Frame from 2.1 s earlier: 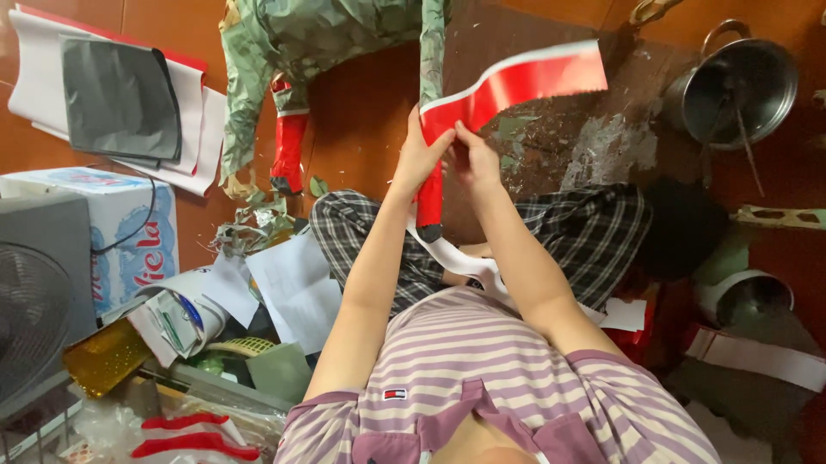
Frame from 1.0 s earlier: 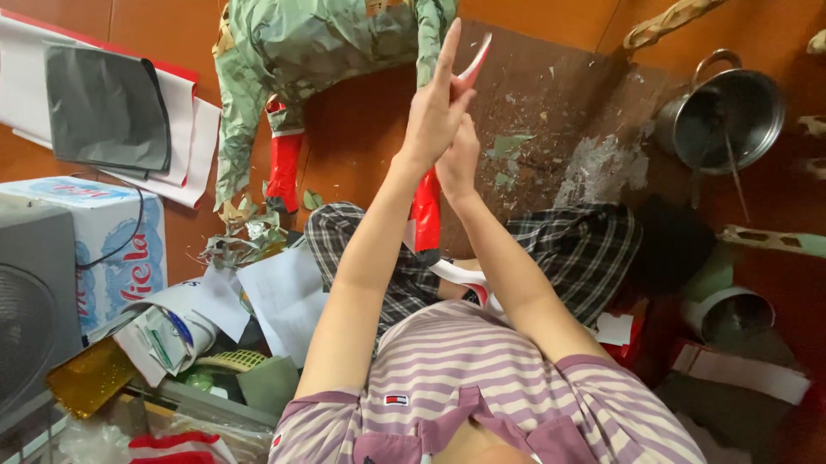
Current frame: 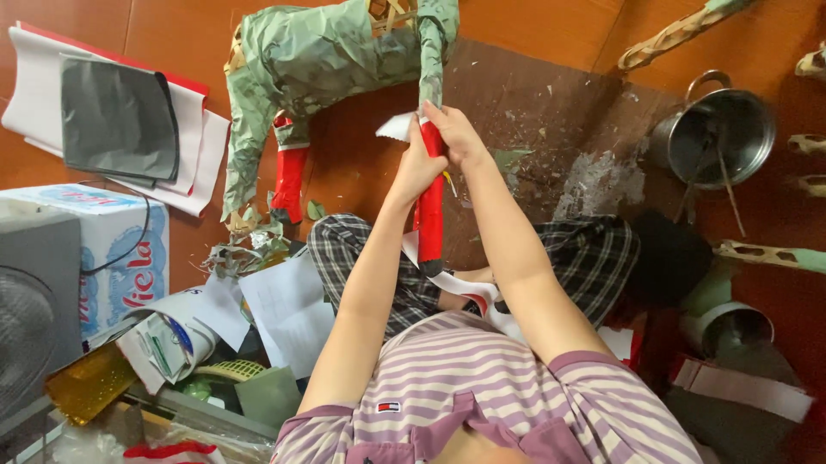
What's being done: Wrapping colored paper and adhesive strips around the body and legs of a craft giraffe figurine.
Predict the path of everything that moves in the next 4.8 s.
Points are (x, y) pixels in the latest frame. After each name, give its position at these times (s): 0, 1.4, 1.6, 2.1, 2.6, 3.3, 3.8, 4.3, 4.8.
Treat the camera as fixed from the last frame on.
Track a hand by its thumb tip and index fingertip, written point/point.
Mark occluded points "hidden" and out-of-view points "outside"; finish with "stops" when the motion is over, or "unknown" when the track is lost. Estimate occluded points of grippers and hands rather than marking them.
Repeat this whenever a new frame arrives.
green paper-covered giraffe figurine: (338, 62) (342, 69) (339, 77) (341, 69) (343, 64) (341, 63) (329, 62) (326, 95) (346, 141)
red paper strip with white edge: (413, 128) (424, 126) (420, 120) (422, 119) (424, 115) (432, 110) (422, 104) (422, 112) (406, 104)
wooden glue stick: (693, 178) (655, 144) (510, 137) (447, 149) (463, 157) (678, 185) stops
left hand: (443, 155)/(409, 115) (414, 111)/(416, 92) (409, 113)/(409, 90) (405, 112)/(411, 92) (405, 108)/(413, 88) (408, 103)/(426, 88) (453, 122)/(445, 106) (412, 159)/(388, 129) (416, 219)/(404, 192)
right hand: (426, 104)/(420, 115) (636, 187)/(630, 180) (528, 179)/(525, 160) (478, 178)/(473, 163) (495, 203)/(488, 188) (499, 148)/(502, 144) (433, 119)/(417, 122) (443, 113)/(421, 121) (460, 99)/(443, 103)

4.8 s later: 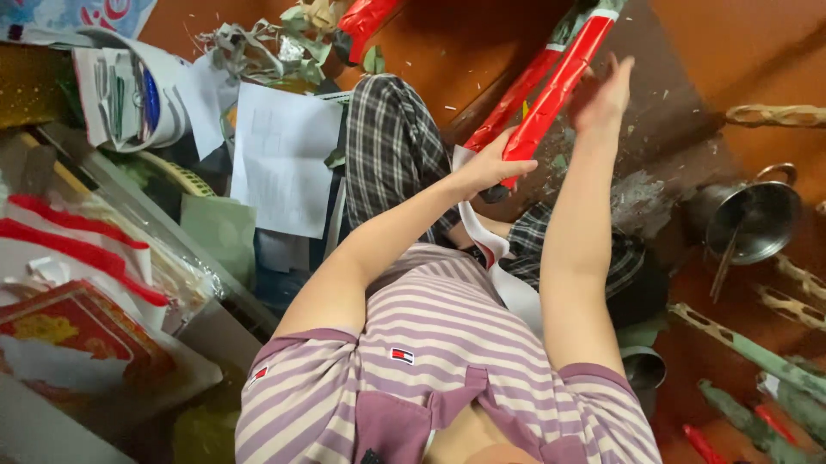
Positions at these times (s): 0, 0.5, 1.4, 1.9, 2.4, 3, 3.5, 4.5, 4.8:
green paper-covered giraffe figurine: (497, 32) outside stops
red paper strip with white edge: (596, 30) (580, 25) stops
light green paper sheet: (639, 333) (639, 333) (639, 333) (697, 363) (660, 233) (611, 238) (584, 255) (632, 255) (597, 235)
torn green paper scrap: hidden hidden hidden hidden hidden hidden hidden (652, 275) (684, 318)
left hand: (533, 166)/(525, 128) (450, 92)/(446, 70) (444, 118)/(431, 107) (453, 109)/(445, 99) (582, 148)/(615, 109) (625, 224)/(634, 220) (620, 245)/(627, 241) (625, 240)/(639, 239) (614, 230)/(626, 229)
right hand: (638, 59)/(609, 51) (666, 318)/(666, 317) (646, 328)/(672, 339) (686, 388)/(689, 392) (660, 284)/(666, 275) (702, 277)/(747, 285) (630, 247)/(624, 246) (667, 266)/(661, 271) (712, 324)/(697, 320)

